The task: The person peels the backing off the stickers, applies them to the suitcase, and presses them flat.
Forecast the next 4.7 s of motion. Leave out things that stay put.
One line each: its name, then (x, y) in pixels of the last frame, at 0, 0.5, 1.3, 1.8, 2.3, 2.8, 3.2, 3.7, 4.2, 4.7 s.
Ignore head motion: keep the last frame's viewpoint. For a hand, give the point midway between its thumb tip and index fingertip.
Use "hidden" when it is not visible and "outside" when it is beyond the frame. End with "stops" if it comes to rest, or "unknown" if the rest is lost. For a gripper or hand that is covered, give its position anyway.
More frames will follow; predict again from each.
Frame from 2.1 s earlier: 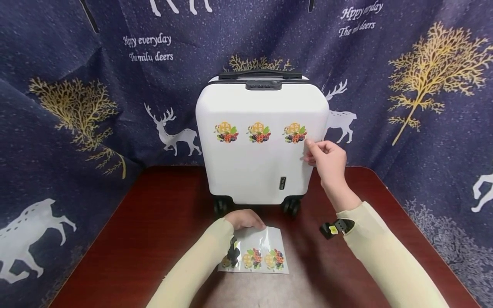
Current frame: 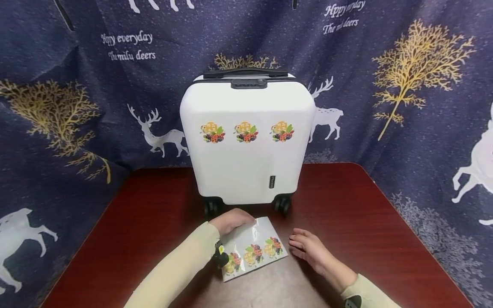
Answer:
glossy white sticker backing sheet: (251, 248) (255, 244) (266, 255) (260, 268) (258, 269) (257, 260) (256, 254) (257, 245) (248, 245) (248, 246)
colorful fruit sticker: (273, 247) (277, 231) (274, 228) (255, 239) (251, 240) (242, 233) (238, 235) (237, 233) (229, 233) (228, 234)
colorful fruit sticker: (253, 255) (264, 243) (276, 249) (267, 260) (264, 259) (260, 245) (258, 241) (257, 234) (249, 233) (247, 235)
left hand: (255, 226) (252, 221) (252, 222) (259, 231) (254, 230) (242, 225) (235, 227) (231, 228) (223, 229) (222, 229)
right hand: (292, 234) (285, 242) (282, 239) (266, 241) (263, 247) (278, 252) (282, 244) (281, 231) (275, 231) (260, 229)

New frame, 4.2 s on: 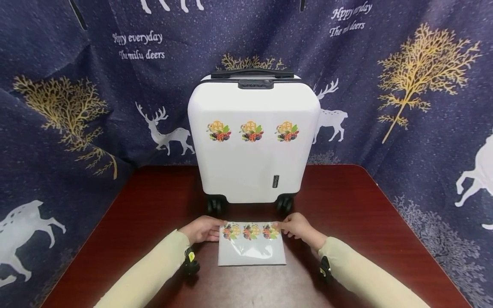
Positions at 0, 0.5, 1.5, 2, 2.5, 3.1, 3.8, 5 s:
right hand: (278, 230) (263, 227) (233, 223) stops

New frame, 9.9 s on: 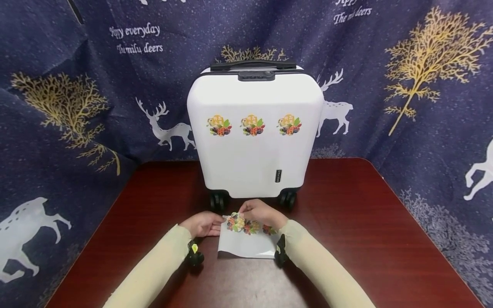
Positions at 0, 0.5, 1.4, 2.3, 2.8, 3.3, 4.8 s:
colorful fruit sticker: (236, 222) (236, 223) (233, 224) (224, 196) (225, 179) (222, 169) (222, 156)
right hand: (238, 216) (238, 217) (237, 219) (232, 195) (232, 179) (229, 168) (229, 156)

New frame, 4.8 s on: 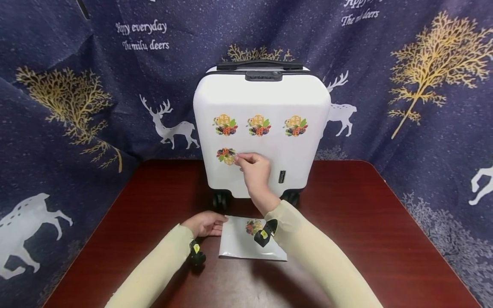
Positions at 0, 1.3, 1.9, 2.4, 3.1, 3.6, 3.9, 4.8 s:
right hand: (234, 156) (235, 155) (236, 159) (238, 165) (247, 192) (256, 204) (260, 212) (262, 221)

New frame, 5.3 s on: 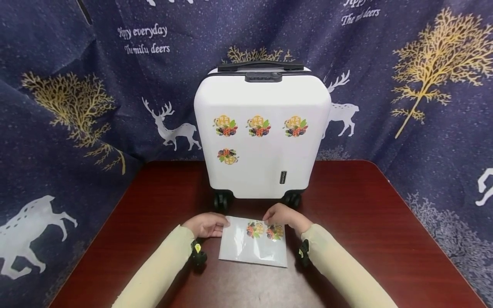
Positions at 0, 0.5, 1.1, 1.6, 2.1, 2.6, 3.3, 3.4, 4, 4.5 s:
left hand: (230, 226) (237, 225) (246, 229) stops
right hand: (264, 224) (266, 224) (266, 227) (262, 224) (253, 225) stops

